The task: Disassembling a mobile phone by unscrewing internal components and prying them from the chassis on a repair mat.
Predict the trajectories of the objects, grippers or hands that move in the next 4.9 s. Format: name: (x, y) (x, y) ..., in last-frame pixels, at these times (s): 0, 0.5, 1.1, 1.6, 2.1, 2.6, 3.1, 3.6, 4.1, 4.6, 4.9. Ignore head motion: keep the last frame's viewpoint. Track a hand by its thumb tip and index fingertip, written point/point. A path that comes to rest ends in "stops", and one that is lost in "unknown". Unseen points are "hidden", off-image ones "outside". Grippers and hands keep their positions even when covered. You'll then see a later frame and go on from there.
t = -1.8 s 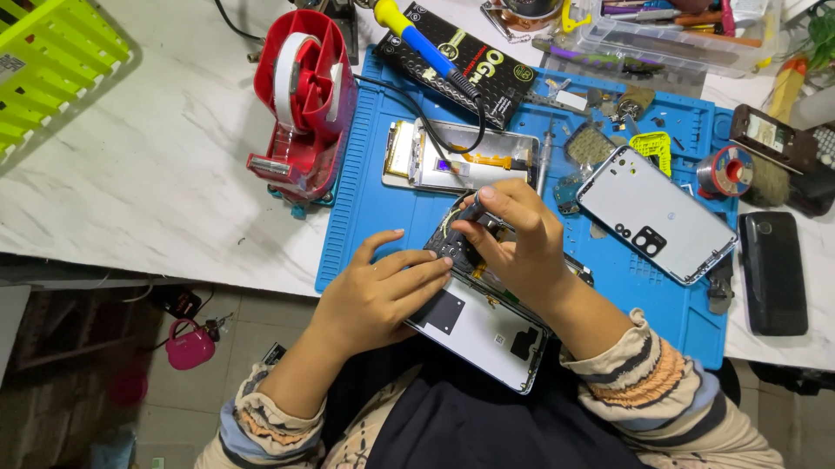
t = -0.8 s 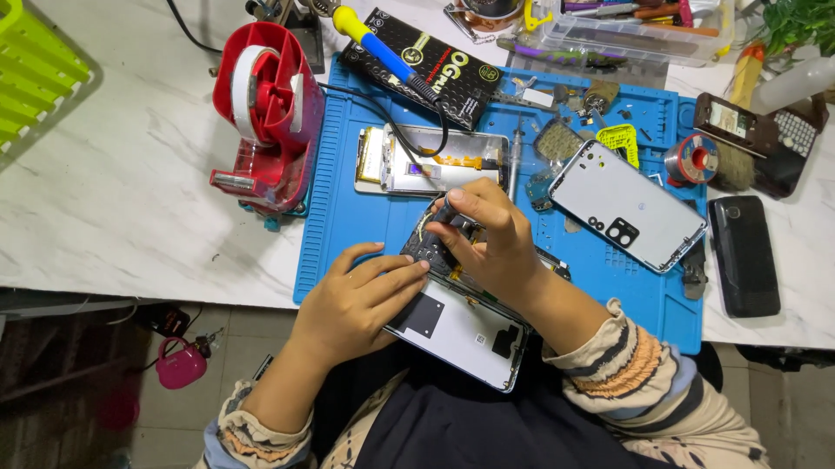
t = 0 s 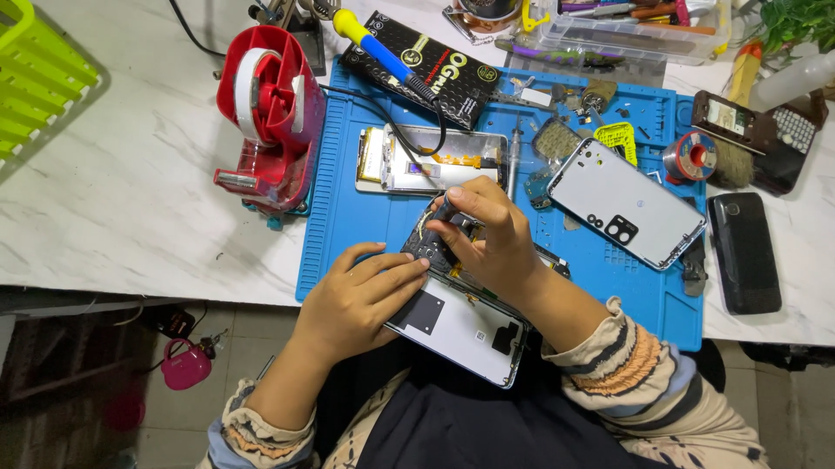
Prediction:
dark precision screwdriver: (444, 211) (443, 211) (430, 223) (443, 209) (439, 202) (440, 202) (434, 202) (435, 188) (453, 198) (453, 245) (480, 198)
right hand: (427, 221)/(446, 190) (429, 222)/(451, 189) (426, 230)/(433, 196) (441, 217)/(450, 174) (438, 212)/(439, 168) (437, 217)/(441, 178) (424, 219)/(431, 178) (426, 209)/(429, 167) (448, 219)/(465, 166) (443, 262)/(461, 217) (464, 224)/(499, 173)

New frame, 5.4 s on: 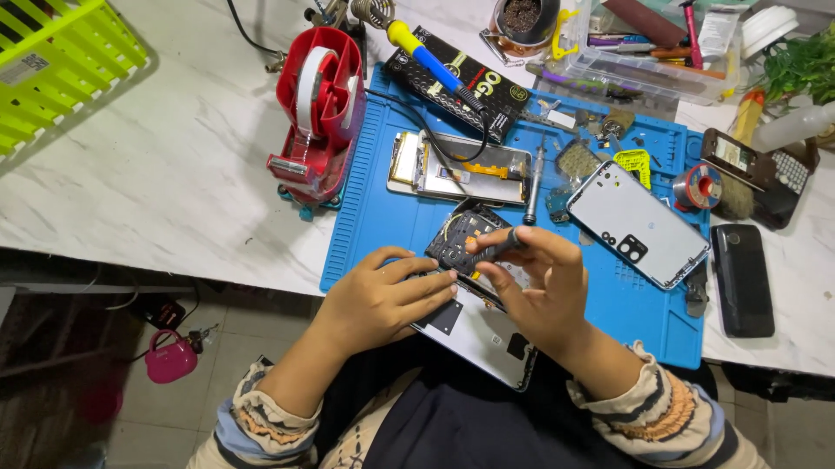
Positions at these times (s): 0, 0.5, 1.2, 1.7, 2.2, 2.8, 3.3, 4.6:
dark precision screwdriver: (497, 248) (499, 190) (486, 190) (483, 185) (488, 177) (485, 187) (490, 185) (505, 175)
left hand: (442, 308)/(452, 292) (436, 300)/(450, 291) (437, 299)/(447, 289) (435, 293)/(448, 288) (435, 290)/(449, 288) (437, 294)/(449, 287) (441, 296)/(451, 287) (446, 310)/(450, 290)
right hand: (478, 268)/(514, 229) (487, 203)/(516, 169) (480, 202)/(498, 166) (475, 198)/(488, 161) (470, 198)/(493, 150) (482, 197)/(494, 156) (482, 196)/(501, 154) (492, 192)/(530, 142)

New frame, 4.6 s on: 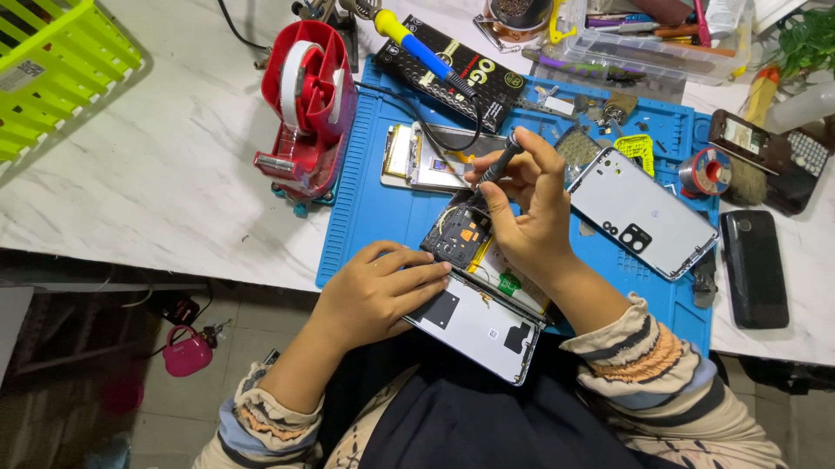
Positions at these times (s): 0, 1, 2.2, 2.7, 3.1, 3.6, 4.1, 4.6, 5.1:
dark precision screwdriver: (497, 167) (489, 170) (466, 234) (505, 240) (522, 198) (524, 198) (519, 200) (504, 207) (509, 200)
right hand: (485, 185)/(521, 132) (475, 187)/(507, 136) (452, 255)/(481, 200) (476, 255)/(514, 213) (505, 210)/(544, 172) (507, 211)/(547, 174) (494, 210)/(535, 171) (485, 222)/(513, 184) (507, 208)/(523, 169)

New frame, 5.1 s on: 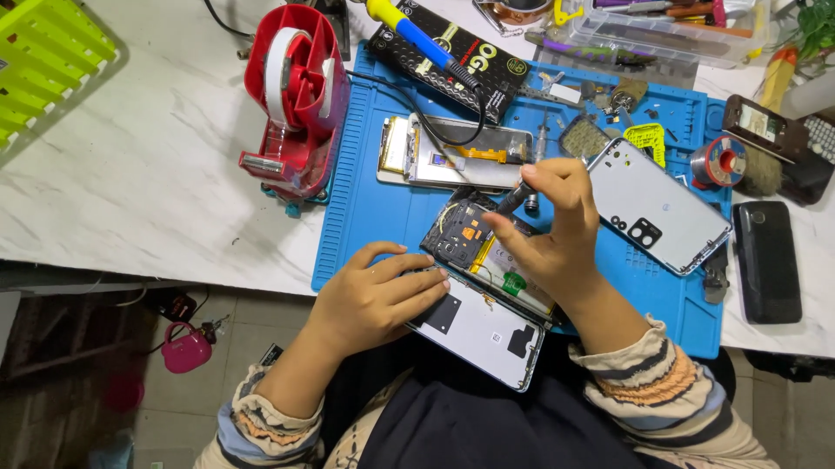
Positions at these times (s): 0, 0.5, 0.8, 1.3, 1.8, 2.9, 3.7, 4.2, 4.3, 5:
dark precision screwdriver: (513, 199) (515, 196) (513, 196) (515, 198) (511, 204) (509, 217) (498, 200) (553, 204) (564, 206) (537, 200)
right hand: (510, 208)/(528, 167) (508, 206)/(528, 164) (500, 211)/(523, 170) (506, 208)/(529, 166) (508, 214)/(528, 169) (508, 222)/(503, 168) (513, 220)/(498, 177) (532, 200)/(522, 197) (537, 207)/(537, 193) (514, 212)/(559, 187)

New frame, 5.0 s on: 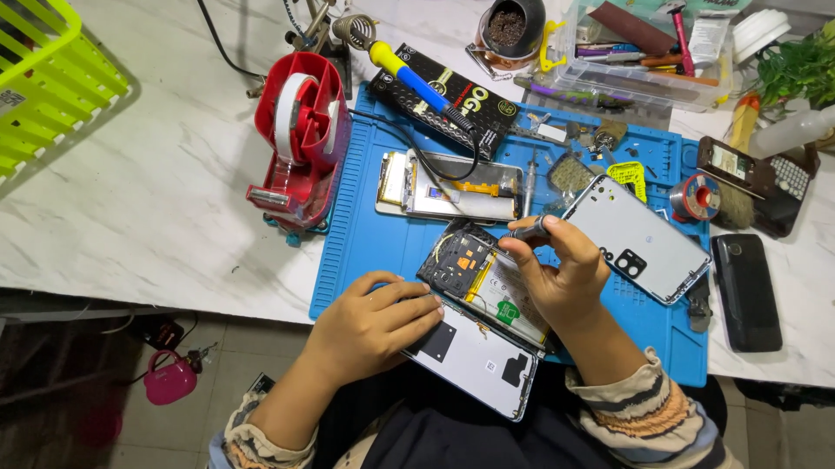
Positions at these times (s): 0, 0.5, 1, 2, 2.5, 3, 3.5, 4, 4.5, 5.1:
dark precision screwdriver: (527, 231) (528, 231) (528, 230) (534, 213) (463, 299) (514, 255) (503, 255) (496, 257) (491, 259) (499, 246)
right hand: (505, 241)/(547, 219) (508, 242)/(549, 222) (502, 241)/(547, 217) (509, 234)/(555, 192) (449, 313)/(480, 282) (493, 272)/(542, 240) (486, 268)/(528, 237) (480, 269)/(517, 251) (485, 273)/(504, 248) (483, 270)/(513, 234)

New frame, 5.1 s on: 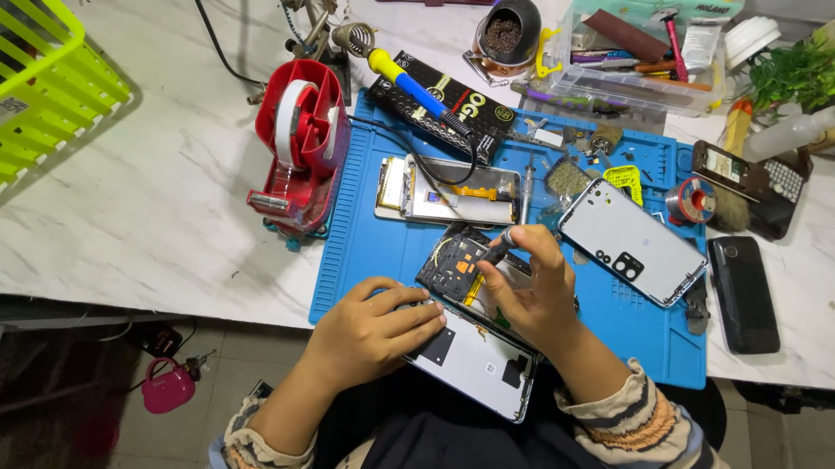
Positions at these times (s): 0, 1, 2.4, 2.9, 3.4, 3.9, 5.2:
dark precision screwdriver: (497, 250) (484, 248) (500, 253) (498, 248) (469, 297) (546, 265) hidden
right hand: (482, 273)/(510, 238) (481, 260)/(495, 222) (490, 272)/(508, 249) (475, 280)/(509, 237) (457, 313)/(488, 273) (522, 283)/(550, 256) (455, 273)/(451, 279)

